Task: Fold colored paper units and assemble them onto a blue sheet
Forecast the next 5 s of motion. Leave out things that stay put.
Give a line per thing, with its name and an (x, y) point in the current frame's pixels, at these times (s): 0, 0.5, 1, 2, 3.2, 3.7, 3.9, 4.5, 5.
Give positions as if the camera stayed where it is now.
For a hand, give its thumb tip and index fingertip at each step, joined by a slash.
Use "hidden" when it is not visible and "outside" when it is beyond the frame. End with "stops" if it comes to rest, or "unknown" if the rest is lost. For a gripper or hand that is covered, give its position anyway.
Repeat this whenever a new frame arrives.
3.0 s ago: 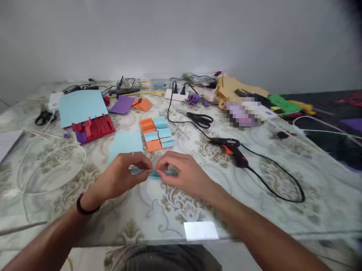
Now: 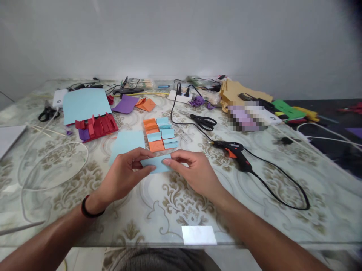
folded light blue paper: (157, 164) (156, 169) (158, 171) (159, 180) (160, 160) (153, 163) (155, 161) (156, 162) (161, 158)
left hand: (157, 166)/(155, 158) (158, 166)/(142, 177) (158, 165)/(150, 182) (162, 172)/(155, 187) (157, 164)/(155, 146) (150, 153)/(145, 164) (148, 151)/(146, 164) (147, 150)/(146, 163) (159, 166)/(161, 151)
right hand: (163, 159)/(167, 167) (163, 162)/(165, 170) (162, 163)/(165, 168) (162, 168)/(163, 172) (165, 157)/(168, 162) (154, 173)/(162, 181) (155, 172)/(166, 183) (159, 179)/(154, 154) (164, 157)/(161, 156)

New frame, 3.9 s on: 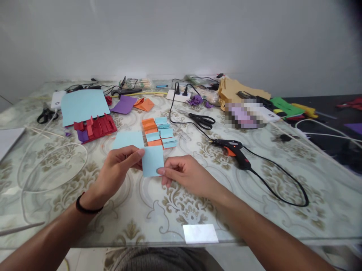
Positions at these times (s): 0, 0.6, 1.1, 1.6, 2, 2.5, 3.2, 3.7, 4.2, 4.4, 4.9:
folded light blue paper: (153, 161) (154, 162) (159, 158) (160, 161) (162, 179) (160, 183) (156, 182) (149, 176) (147, 169) (147, 169) (147, 178)
left hand: (146, 151)/(144, 164) (144, 150)/(145, 163) (157, 166)/(159, 150) (157, 167)/(159, 161) (155, 165)/(148, 178) (150, 162)/(157, 159) (154, 166)/(159, 154) (155, 162)/(152, 158) (153, 163)/(154, 157) (153, 163)/(153, 162) (154, 164)/(152, 165)
right hand: (153, 172)/(165, 183) (158, 179)/(152, 154) (162, 157)/(159, 156) (165, 158)/(166, 157) (163, 160)/(168, 160) (162, 168)/(162, 160) (164, 164)/(160, 162) (162, 166)/(159, 160) (158, 169)/(156, 162) (156, 172)/(157, 166) (155, 172)/(160, 170)

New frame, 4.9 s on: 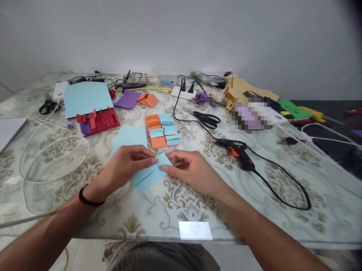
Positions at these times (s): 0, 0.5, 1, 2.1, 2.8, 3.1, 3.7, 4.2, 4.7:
folded light blue paper: (150, 174) (153, 176) (153, 172) (155, 183) (153, 173) (150, 180) (156, 192) (153, 196) (157, 187)
left hand: (159, 160)/(156, 161) (161, 166)/(152, 173) (160, 162)/(156, 170) (161, 169)/(142, 181) (157, 158)/(147, 170) (161, 160)/(153, 171) (157, 169)/(148, 183) (156, 172)/(149, 186) (155, 166)/(143, 179)
right hand: (159, 168)/(164, 167) (160, 167)/(163, 162) (161, 165)/(163, 162) (159, 164)/(165, 171) (161, 160)/(167, 166) (160, 166)/(166, 174) (159, 174)/(163, 175) (162, 178)/(163, 176) (166, 168)/(168, 167)

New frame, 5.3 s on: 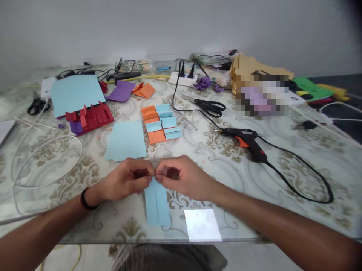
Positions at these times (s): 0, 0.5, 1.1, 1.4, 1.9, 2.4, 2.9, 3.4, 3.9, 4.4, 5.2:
folded light blue paper: (156, 200) (157, 190) (152, 180) (148, 172) (155, 171) (151, 171) (150, 175) (150, 190) (153, 189) (158, 189) (157, 166)
left hand: (151, 181)/(148, 186) (149, 169)/(147, 170) (151, 165)/(148, 161) (146, 158)/(148, 156) (148, 171)/(158, 154) (153, 168)/(142, 178) (154, 170)/(143, 181) (154, 175)/(135, 187) (153, 172)/(142, 193) (156, 176)/(149, 196) (158, 168)/(149, 175)
right hand: (157, 180)/(161, 183) (160, 168)/(167, 168) (168, 171)/(149, 175) (168, 169)/(157, 170) (158, 167)/(160, 158) (156, 164)/(162, 174) (153, 171)/(162, 180) (152, 180)/(164, 195) (150, 184)/(166, 192) (153, 173)/(170, 192) (150, 178)/(158, 173)

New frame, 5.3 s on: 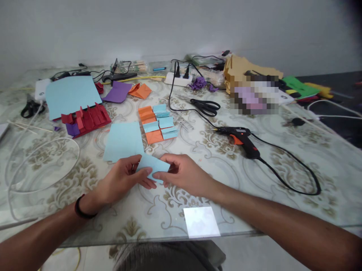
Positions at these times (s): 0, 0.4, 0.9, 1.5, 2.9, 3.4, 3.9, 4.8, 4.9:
folded light blue paper: (153, 167) (154, 177) (152, 172) (155, 176) (151, 169) (148, 171) (151, 174) (153, 176) (153, 177)
left hand: (155, 168)/(151, 175) (156, 176)/(148, 188) (152, 171)/(147, 182) (148, 171)/(147, 167) (149, 168)/(146, 154) (152, 169)/(150, 167) (152, 167)/(148, 176) (153, 170)/(156, 173) (153, 170)/(156, 176)
right hand: (151, 177)/(158, 173) (150, 175)/(159, 177) (154, 171)/(162, 177) (158, 172)/(162, 161) (157, 178)/(160, 172) (151, 177)/(158, 176) (153, 175)/(159, 173) (156, 170)/(156, 166) (156, 171)/(156, 166)

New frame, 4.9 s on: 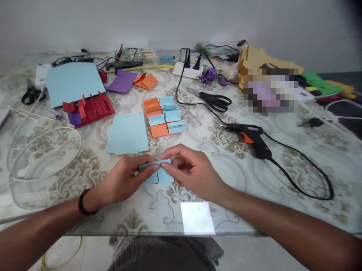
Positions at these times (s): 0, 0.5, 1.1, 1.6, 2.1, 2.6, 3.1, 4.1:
folded light blue paper: (158, 172) (157, 173) (156, 175) (156, 171) (153, 165) (152, 165) (152, 165) (153, 169)
left hand: (158, 165)/(160, 171) (156, 166)/(157, 176) (155, 165)/(154, 177) (158, 167)/(152, 178) (159, 163)/(158, 175) (157, 162)/(154, 177) (158, 162)/(157, 177) (157, 165)/(152, 181)
right hand: (161, 165)/(161, 161) (158, 167)/(166, 169) (157, 168)/(170, 172) (155, 176)/(171, 178) (157, 169)/(167, 176) (158, 165)/(165, 174) (158, 168)/(166, 172) (157, 169)/(167, 171)

